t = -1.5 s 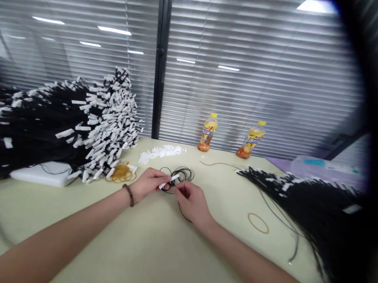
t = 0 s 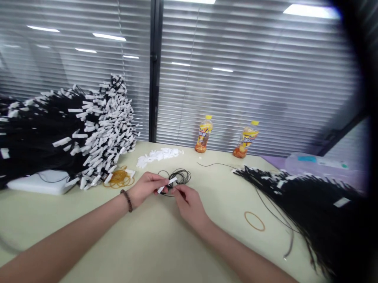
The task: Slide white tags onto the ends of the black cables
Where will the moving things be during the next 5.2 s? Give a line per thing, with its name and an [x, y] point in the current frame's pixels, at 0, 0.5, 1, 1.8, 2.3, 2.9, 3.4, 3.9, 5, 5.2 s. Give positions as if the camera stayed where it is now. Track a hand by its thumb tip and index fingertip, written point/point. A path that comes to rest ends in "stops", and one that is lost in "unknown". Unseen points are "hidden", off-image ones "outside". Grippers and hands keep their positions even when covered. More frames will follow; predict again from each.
left hand: [169, 181]/[170, 188] [168, 177]/[169, 182] [165, 176]/[168, 178] [170, 180]/[171, 187] [171, 180]/[172, 187] [171, 180]/[172, 187] [172, 180]/[173, 187] [172, 182]/[173, 189] [172, 185]/[170, 196] [168, 181]/[169, 191]
right hand: [176, 190]/[172, 195] [156, 214]/[148, 220] [209, 167]/[209, 166] [175, 190]/[174, 193] [177, 189]/[175, 194] [177, 189]/[176, 194] [178, 189]/[177, 195] [178, 189]/[176, 194] [173, 192]/[171, 197] [172, 191]/[173, 196]

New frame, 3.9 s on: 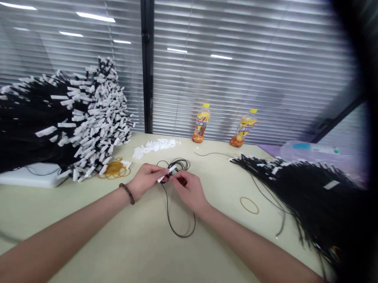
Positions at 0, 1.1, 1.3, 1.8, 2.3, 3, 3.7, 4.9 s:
black cable bundle with white tags: [177, 167] [170, 166] [173, 167] [169, 150] [137, 135] [171, 162] [173, 164] [168, 151]
left hand: [169, 170]/[170, 177] [169, 173]/[167, 184] [165, 169]/[166, 179] [143, 139]/[148, 148] [139, 134]/[143, 137] [171, 198]/[173, 193] [170, 197]/[174, 192] [129, 138]/[130, 137]
right hand: [175, 177]/[174, 182] [169, 180]/[168, 185] [169, 179]/[171, 183] [168, 185]/[170, 185] [181, 173]/[179, 178] [170, 180]/[170, 182] [171, 180]/[168, 178] [204, 161]/[206, 158]

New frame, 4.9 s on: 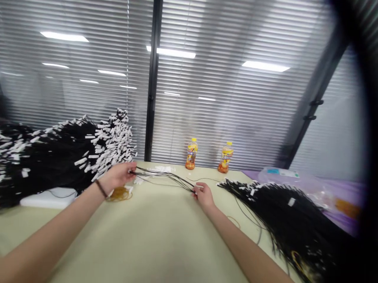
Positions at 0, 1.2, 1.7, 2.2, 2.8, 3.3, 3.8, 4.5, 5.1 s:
black cable bundle with white tags: [165, 176] [152, 177] [150, 175] [149, 176] [148, 175] [157, 175] [161, 171] [160, 178] [161, 181]
left hand: [137, 166]/[138, 164] [115, 147]/[121, 143] [109, 144]/[118, 141] [100, 144]/[107, 142] [110, 149]/[114, 145] [122, 165]/[120, 161] [119, 156]/[119, 152] [128, 163]/[128, 158] [131, 165]/[131, 161]
right hand: [195, 185]/[196, 183] [181, 197]/[179, 192] [181, 198]/[178, 193] [180, 197]/[178, 195] [180, 199]/[177, 195] [193, 185]/[189, 182] [199, 185]/[194, 179] [195, 184]/[191, 181] [194, 184]/[191, 181]

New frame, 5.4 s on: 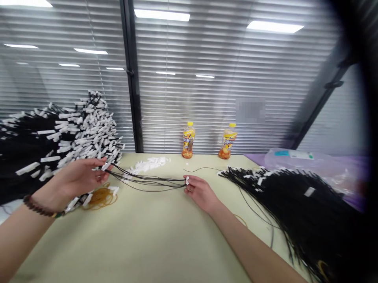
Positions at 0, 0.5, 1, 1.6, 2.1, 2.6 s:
left hand: [105, 166]/[106, 160] [107, 167]/[108, 161] [109, 166]/[109, 160] [109, 167]/[110, 160] [110, 166]/[111, 160] [110, 166]/[115, 159]

